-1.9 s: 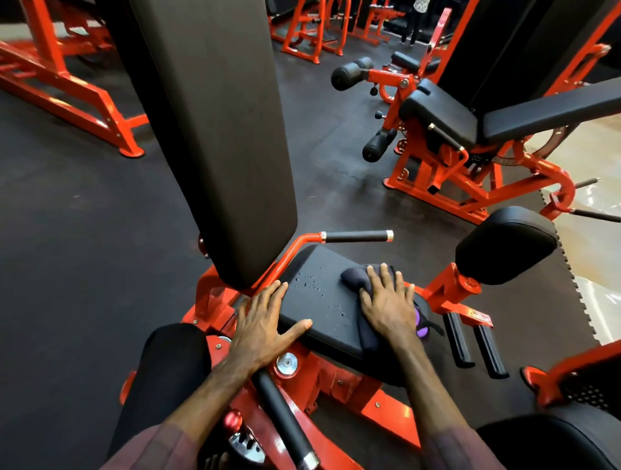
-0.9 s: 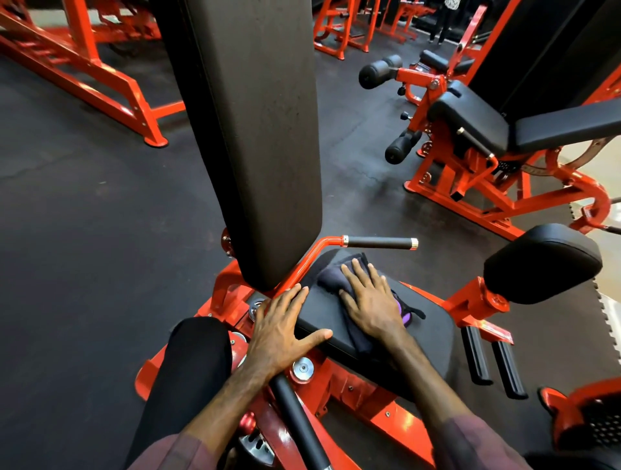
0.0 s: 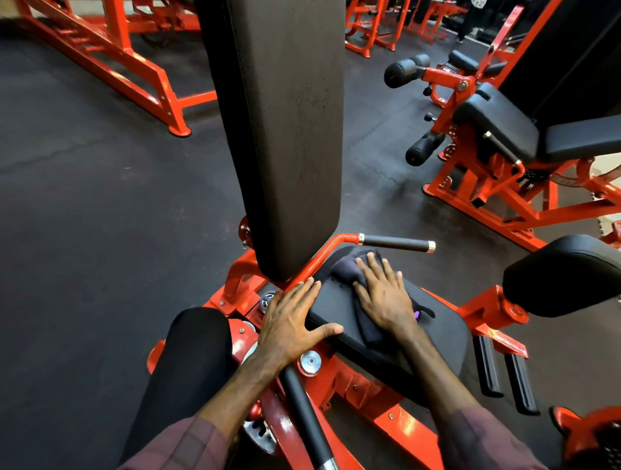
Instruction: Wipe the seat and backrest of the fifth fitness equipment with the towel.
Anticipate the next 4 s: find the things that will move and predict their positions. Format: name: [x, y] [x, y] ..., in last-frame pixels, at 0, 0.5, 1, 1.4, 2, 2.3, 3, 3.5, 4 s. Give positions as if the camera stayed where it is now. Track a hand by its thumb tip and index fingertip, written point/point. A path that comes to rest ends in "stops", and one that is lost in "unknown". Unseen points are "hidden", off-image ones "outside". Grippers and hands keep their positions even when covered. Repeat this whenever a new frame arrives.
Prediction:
dark navy and purple towel: [373, 293] [358, 301] [346, 322] [340, 320] [332, 300] [350, 287] [372, 273] [385, 279] [441, 322]
left hand: [340, 325]/[315, 280] [327, 320]/[304, 287] [320, 327]/[299, 290] [292, 327]/[285, 293] [294, 321]/[285, 294] [302, 322]/[291, 292] [320, 313]/[306, 287] stops
right hand: [357, 279]/[362, 256] [341, 290]/[344, 265] [328, 319]/[326, 288] [318, 327]/[317, 295] [307, 284]/[309, 273] [329, 265]/[334, 257] [359, 251]/[367, 248] [368, 256]/[375, 254] [437, 295]/[444, 307]

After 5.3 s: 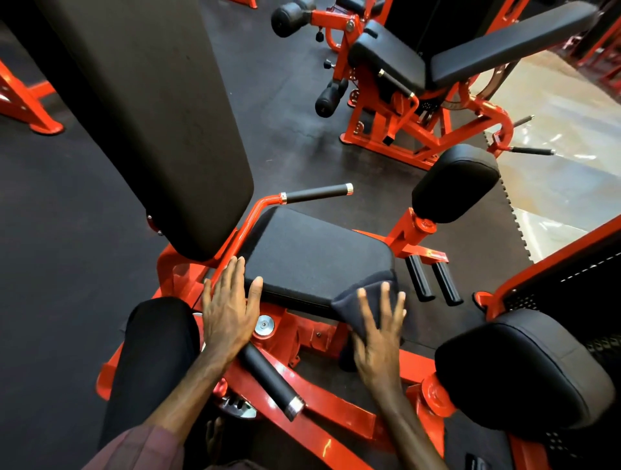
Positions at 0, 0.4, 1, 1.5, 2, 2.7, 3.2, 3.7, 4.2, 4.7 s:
dark navy and purple towel: [365, 308] [372, 315] [334, 303] [287, 285] [259, 277] outside outside hidden outside outside
left hand: [256, 281]/[238, 260] [254, 281]/[239, 260] [251, 279]/[238, 260] [225, 271]/[228, 258] [127, 174]/[150, 170] unknown
right hand: [355, 330]/[364, 291] [363, 342]/[331, 315] [310, 319]/[285, 296] [261, 307]/[237, 286] [234, 272]/[217, 253] unknown

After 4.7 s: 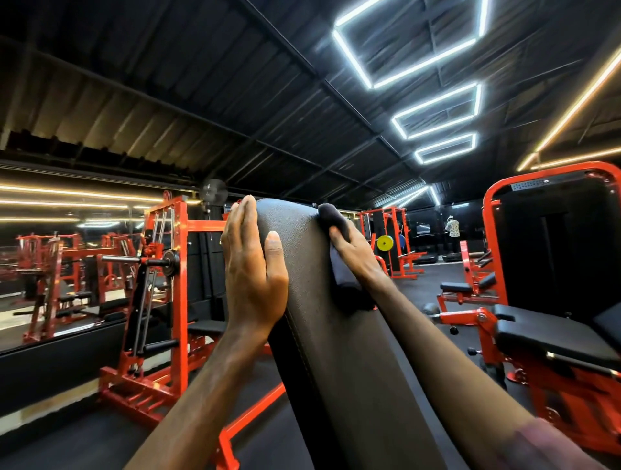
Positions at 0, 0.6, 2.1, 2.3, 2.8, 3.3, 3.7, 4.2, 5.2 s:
dark navy and purple towel: [343, 262] [359, 311] [355, 367] [334, 353] [349, 396] [377, 422] [385, 410] [375, 357] [408, 441]
left hand: [269, 233]/[248, 201] [269, 233]/[248, 199] [277, 263]/[249, 228] [274, 266]/[249, 229] [275, 269]/[250, 235] [299, 325]/[266, 287] [307, 334]/[269, 296] [312, 345]/[275, 306] [320, 371]/[283, 328]
right hand: [327, 231]/[326, 211] [348, 287]/[346, 256] [340, 335]/[335, 297] [311, 324]/[311, 282] [336, 380]/[333, 331] [361, 391]/[358, 345] [372, 379]/[369, 337] [366, 324]/[366, 298] [398, 420]/[397, 376]

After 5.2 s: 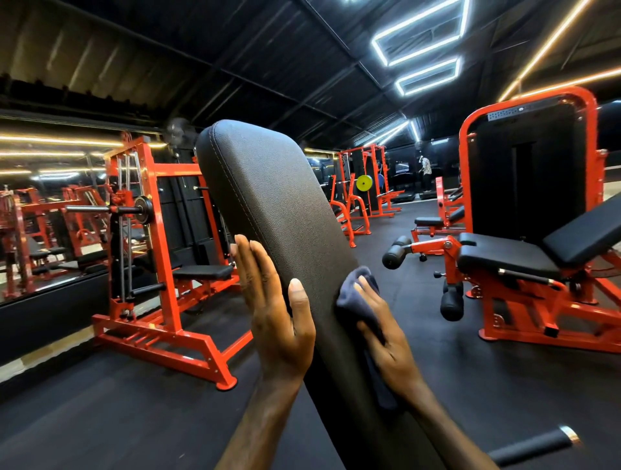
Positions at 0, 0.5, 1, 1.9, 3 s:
dark navy and purple towel: [369, 331] [367, 343] [357, 352] [372, 401] [386, 377]
left hand: [291, 279]/[254, 244] [292, 289]/[259, 255] [298, 295]/[263, 262] [313, 315]/[275, 284] [325, 342]/[288, 309]
right hand: [361, 317]/[362, 283] [360, 315]/[361, 285] [346, 332]/[351, 294] [360, 396]/[361, 346] [374, 358]/[379, 324]

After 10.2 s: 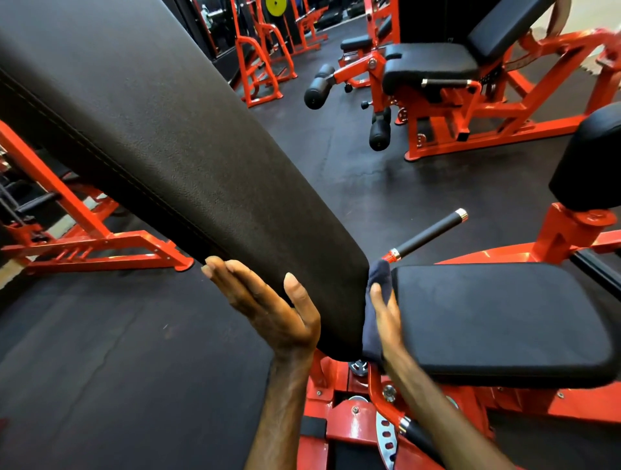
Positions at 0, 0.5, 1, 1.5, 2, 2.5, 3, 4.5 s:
dark navy and purple towel: [376, 310] [373, 270] [357, 242] [326, 203] [317, 184] [299, 162] [247, 101] outside
right hand: [373, 287]/[379, 288] [366, 243]/[363, 247] [334, 207]/[334, 215] [307, 166]/[304, 171] [291, 150]/[293, 161] [252, 107]/[254, 124] [208, 40]/[211, 67] outside

